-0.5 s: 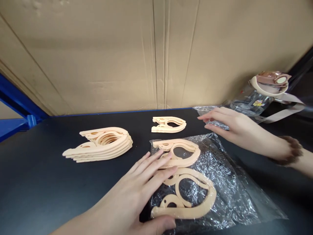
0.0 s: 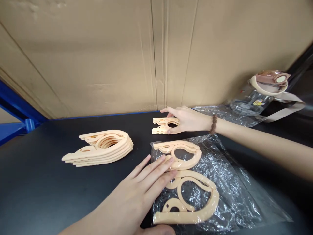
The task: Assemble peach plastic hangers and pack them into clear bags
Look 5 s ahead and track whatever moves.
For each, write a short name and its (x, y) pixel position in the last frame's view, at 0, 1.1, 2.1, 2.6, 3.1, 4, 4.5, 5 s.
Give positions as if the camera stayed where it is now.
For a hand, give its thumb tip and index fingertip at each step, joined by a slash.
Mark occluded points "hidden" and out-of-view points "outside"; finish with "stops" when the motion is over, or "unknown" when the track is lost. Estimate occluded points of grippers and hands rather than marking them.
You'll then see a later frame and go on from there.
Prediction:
clear plastic bag with peach hangers: (208, 184) (195, 182) stops
peach folding hanger: (169, 124) (225, 182) (201, 188) (188, 189) (185, 187) (183, 190) stops
peach folding hanger: hidden (169, 127) (169, 127) (169, 127) (169, 127) (169, 127) (168, 126) (199, 118)
left hand: outside/(179, 173) (168, 208)/(179, 170) (149, 208)/(137, 211) (152, 207)/(138, 204) (156, 206)/(142, 217) outside/(126, 226) (159, 213)/(172, 167) (160, 216)/(172, 169)
right hand: (167, 134)/(161, 113) (235, 194)/(211, 159) (228, 194)/(206, 160) (218, 194)/(202, 167) (216, 194)/(200, 167) (223, 149)/(206, 136) (172, 135)/(165, 116) (201, 128)/(192, 106)

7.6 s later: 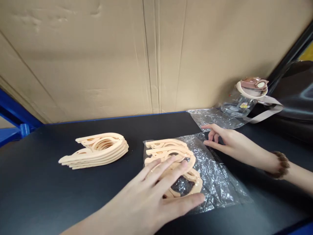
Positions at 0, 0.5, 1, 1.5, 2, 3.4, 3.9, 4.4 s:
clear plastic bag with peach hangers: (188, 176) (186, 176) (179, 177) (173, 171) (157, 126) (167, 124) stops
clear plastic bag: (215, 118) (215, 118) (215, 118) (215, 118) (215, 118) (215, 118) (221, 122) (215, 198)
left hand: (170, 214)/(200, 192) (197, 214)/(212, 198) (199, 229)/(213, 222) (188, 212)/(198, 192) (165, 141)/(172, 131) unknown
right hand: (205, 142)/(200, 129) (195, 139)/(188, 127) (183, 167)/(169, 148) (177, 161)/(159, 141) (157, 121)/(150, 116) unknown

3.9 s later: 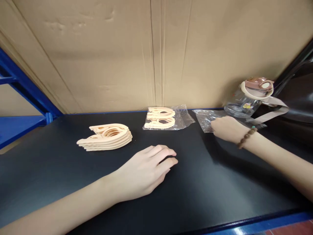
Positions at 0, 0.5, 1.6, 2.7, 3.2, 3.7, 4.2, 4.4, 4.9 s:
clear plastic bag: (220, 121) (201, 183) (191, 166) (195, 168) (197, 155) (193, 153) (186, 158) (181, 157) (173, 163)
left hand: (167, 169)/(176, 165) (168, 178)/(176, 162) (158, 160)/(153, 140) (151, 145)/(152, 142) (160, 153)/(160, 155) (158, 151)/(154, 150) (150, 139)/(148, 130) (145, 134)/(145, 126) (151, 139)/(154, 135)
right hand: (210, 130)/(216, 136) (197, 183)/(195, 191) (198, 141)/(199, 137) (202, 131)/(205, 134) (207, 126)/(208, 128) (205, 123)/(207, 124) (194, 129)/(205, 128) (193, 132)/(202, 125) (188, 141)/(197, 132)

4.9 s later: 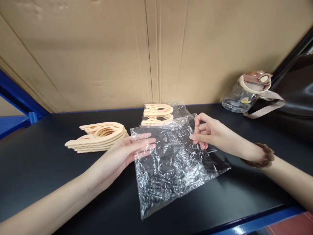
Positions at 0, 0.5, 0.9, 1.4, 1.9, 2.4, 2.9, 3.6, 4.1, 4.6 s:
clear plastic bag: (174, 162) (174, 160) (179, 158) (184, 164) (184, 166) (181, 168) (182, 166) (181, 165) (184, 171) (184, 171)
left hand: (149, 138)/(152, 133) (143, 131)/(152, 133) (146, 135)/(141, 121) (150, 149)/(156, 136) (155, 170)/(158, 141) (158, 194)/(154, 135) (156, 177)/(154, 133) (160, 179)/(152, 129) (110, 143)/(106, 114) (102, 142)/(101, 123)
right hand: (188, 138)/(198, 128) (189, 134)/(202, 125) (197, 130)/(204, 128) (189, 156)/(187, 161) (185, 170)/(168, 148) (185, 194)/(164, 151) (188, 190)/(168, 146) (214, 159)/(196, 148) (202, 141)/(197, 137) (202, 138)/(193, 134)

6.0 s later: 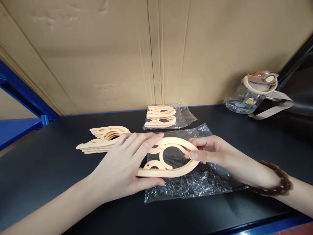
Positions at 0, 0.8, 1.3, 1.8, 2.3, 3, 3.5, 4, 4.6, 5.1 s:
peach folding hanger: (169, 157) (168, 159) (170, 155) (174, 161) (176, 163) (197, 156) (193, 156) (179, 155) (176, 161) (173, 165)
left hand: (165, 179)/(162, 138) (163, 176)/(161, 137) (157, 167)/(156, 137) (163, 170)/(162, 141) (164, 172)/(163, 139) (185, 222)/(208, 224) (171, 194)/(183, 191) (161, 165)/(160, 160) (161, 167)/(167, 142) (165, 174)/(167, 144)
right hand: (186, 156)/(190, 162) (186, 157)/(187, 163) (187, 154)/(182, 153) (189, 160)/(182, 136) (189, 153)/(181, 137) (190, 140)/(187, 132) (192, 142)/(188, 133) (188, 151)/(183, 140) (188, 157)/(182, 146) (182, 190)/(170, 153)

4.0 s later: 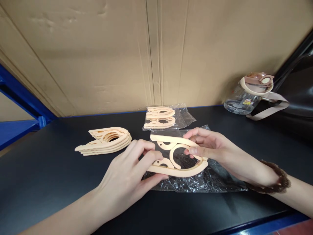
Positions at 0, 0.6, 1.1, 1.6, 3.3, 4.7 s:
clear plastic bag: (187, 164) (187, 164) (187, 164) (187, 164) (188, 174) (181, 170)
peach folding hanger: (179, 156) (176, 161) (174, 166) (188, 147) hidden (166, 149)
left hand: (161, 166)/(160, 161) (161, 168)/(167, 143) (164, 175)/(167, 145) (168, 173)/(163, 136) (163, 178)/(170, 154) (159, 162)/(156, 139)
right hand: (188, 151)/(183, 141) (187, 158)/(181, 147) (182, 191)/(169, 154) (193, 160)/(179, 134) unknown

